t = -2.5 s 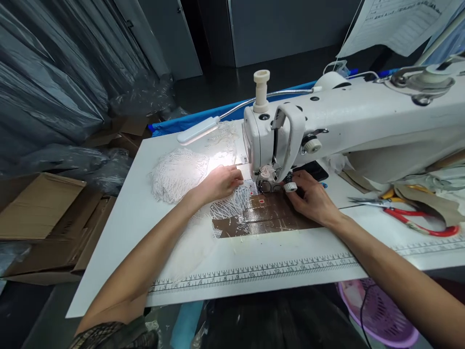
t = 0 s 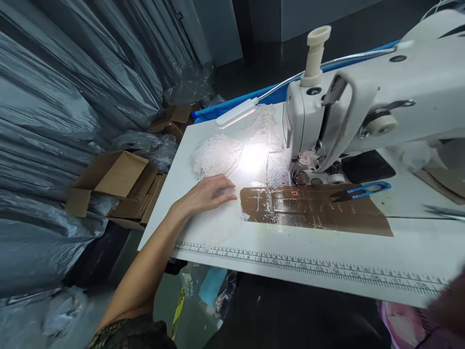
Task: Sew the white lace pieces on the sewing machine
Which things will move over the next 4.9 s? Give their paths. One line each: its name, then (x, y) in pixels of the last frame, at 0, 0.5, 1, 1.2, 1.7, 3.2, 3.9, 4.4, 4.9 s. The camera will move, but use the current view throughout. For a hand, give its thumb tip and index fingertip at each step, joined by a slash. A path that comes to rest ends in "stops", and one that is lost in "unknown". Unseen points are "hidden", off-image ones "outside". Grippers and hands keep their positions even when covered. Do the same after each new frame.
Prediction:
white lace piece: (278, 169) (278, 169) (278, 169) (278, 169) hidden (280, 158) stops
white lace piece: (220, 217) (225, 209) (271, 267) (275, 248) (283, 213) (286, 211) (281, 212) (275, 204) (285, 199)
left hand: (236, 196)/(238, 190) (227, 186)/(225, 188) (286, 241)/(290, 247) (264, 199)/(267, 203) unknown

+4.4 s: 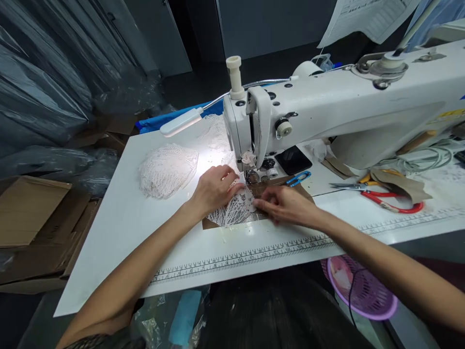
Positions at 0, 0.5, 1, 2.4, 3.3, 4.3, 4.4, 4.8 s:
white lace piece: (234, 207) (242, 199) (241, 202) (244, 206) (242, 202) (245, 197) (245, 197) (244, 191)
left hand: (245, 189)/(237, 184) (239, 201)/(242, 201) (244, 208)/(247, 206) (244, 210)/(245, 207) (244, 210)/(244, 194) (243, 196)/(248, 189) stops
right hand: (250, 204)/(260, 208) (259, 196)/(247, 190) (259, 213)/(247, 211) (263, 208)/(246, 203) (262, 208)/(247, 205) (262, 199)/(253, 195) (262, 198)/(254, 195) (260, 201)/(248, 198)

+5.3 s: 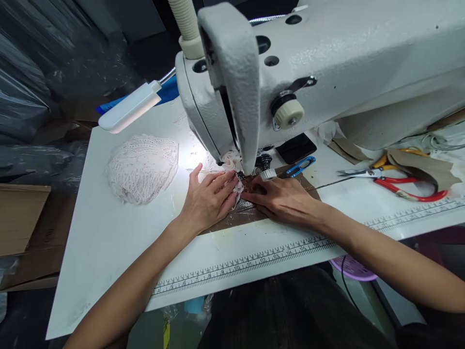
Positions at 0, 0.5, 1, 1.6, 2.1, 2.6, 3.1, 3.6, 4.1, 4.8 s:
white lace piece: (235, 187) (237, 186) (235, 186) (234, 190) (234, 190) (235, 189) (232, 183) (231, 180) (228, 182) (229, 178)
left hand: (235, 194)/(241, 184) (235, 194)/(240, 184) (235, 193)/(239, 182) (234, 195)/(240, 186) (237, 196)/(242, 184) (237, 195)/(241, 184) (237, 196)/(241, 190) (236, 189)/(239, 181) (230, 186)/(233, 181) (233, 191)/(236, 194)
right hand: (256, 201)/(243, 197) (257, 200)/(242, 195) (257, 201)/(239, 192) (257, 201)/(241, 193) (258, 201)/(241, 194) (257, 202)/(241, 194) (257, 201)/(241, 192) (253, 197)/(240, 183) (271, 180)/(258, 177) (266, 187)/(254, 181)

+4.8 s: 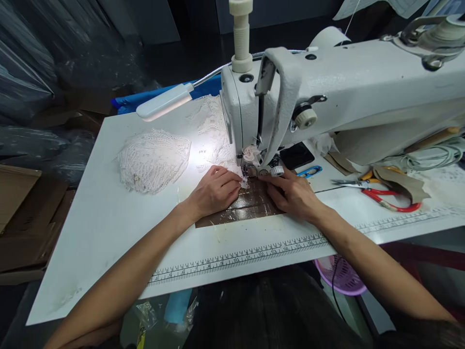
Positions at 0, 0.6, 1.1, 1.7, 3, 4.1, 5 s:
white lace piece: (236, 174) (236, 174) (231, 173) (229, 170) (228, 165) (226, 182) (234, 177)
blue thread snips: (307, 173) (307, 173) (301, 178) (258, 183) (248, 176) hidden (302, 181)
left hand: (239, 187)/(241, 190) (238, 190)/(243, 190) (242, 185)/(241, 180) (240, 181)/(235, 169) (239, 181)/(234, 163) (227, 150)/(230, 156) (235, 189)/(237, 190)
right hand: (269, 186)/(258, 180) (276, 182)/(263, 176) (298, 179)/(292, 177) (259, 181)/(265, 188) (246, 177)/(252, 184) (277, 178)/(273, 177) (271, 184)/(265, 184)

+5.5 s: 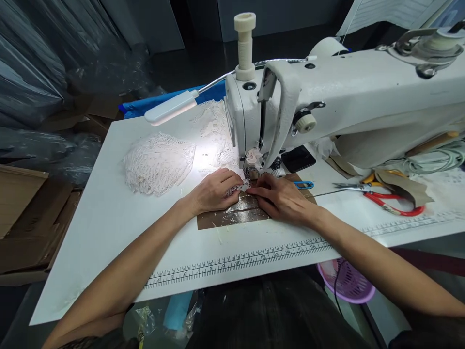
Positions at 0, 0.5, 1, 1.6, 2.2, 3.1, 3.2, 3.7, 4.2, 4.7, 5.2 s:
white lace piece: (236, 182) (238, 177) (236, 176) (237, 172) (236, 172) (232, 168) (231, 167) (231, 164) (230, 163) (230, 164) (229, 153)
left hand: (238, 190)/(244, 189) (240, 188)/(245, 190) (242, 190)/(246, 192) (243, 191)/(246, 191) (243, 191)/(245, 191) (243, 199)/(246, 192) (242, 198)/(245, 191) (243, 199)/(245, 183) (245, 198)/(246, 179) (234, 174)/(237, 170) (232, 163)/(234, 159)
right hand: (259, 199)/(245, 191) (259, 200)/(247, 193) (264, 184)/(258, 187) (262, 193)/(248, 186) (264, 191)/(250, 184) (257, 196)/(247, 187) (256, 195)/(247, 186) (256, 192)/(250, 183) (261, 179)/(261, 180) (271, 182)/(264, 179) (266, 191)/(262, 186)

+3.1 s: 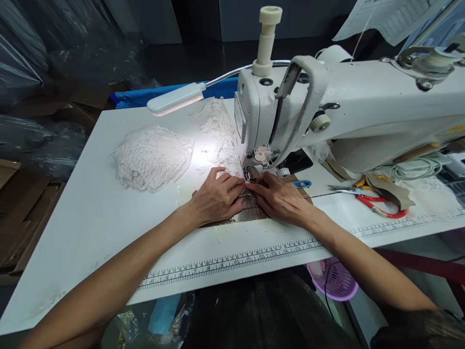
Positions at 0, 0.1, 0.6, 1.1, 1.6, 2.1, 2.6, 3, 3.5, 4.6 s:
white lace piece: (232, 167) (232, 166) (232, 163) (230, 162) (231, 162) (229, 152) (228, 156) stops
white lace piece: hidden hidden hidden hidden hidden hidden (160, 170) (216, 203) (230, 223) (244, 214)
white lace piece: hidden hidden hidden hidden hidden hidden hidden (161, 179) (172, 173) (201, 207)
left hand: (243, 198)/(245, 192) (242, 197)/(245, 190) (243, 198)/(245, 182) (244, 197)/(246, 178) (235, 173)/(237, 168) (233, 162)/(234, 158) (169, 176)/(171, 181) (221, 209)/(219, 209) (179, 171)/(180, 174) (239, 200)/(235, 200)
right hand: (257, 196)/(247, 186) (256, 194)/(247, 185) (256, 192)/(250, 183) (262, 178)/(260, 180) (271, 182)/(263, 179) (265, 191)/(261, 186) (264, 193)/(259, 182) (265, 190)/(260, 183) (251, 221)/(240, 216) (256, 210)/(253, 214)

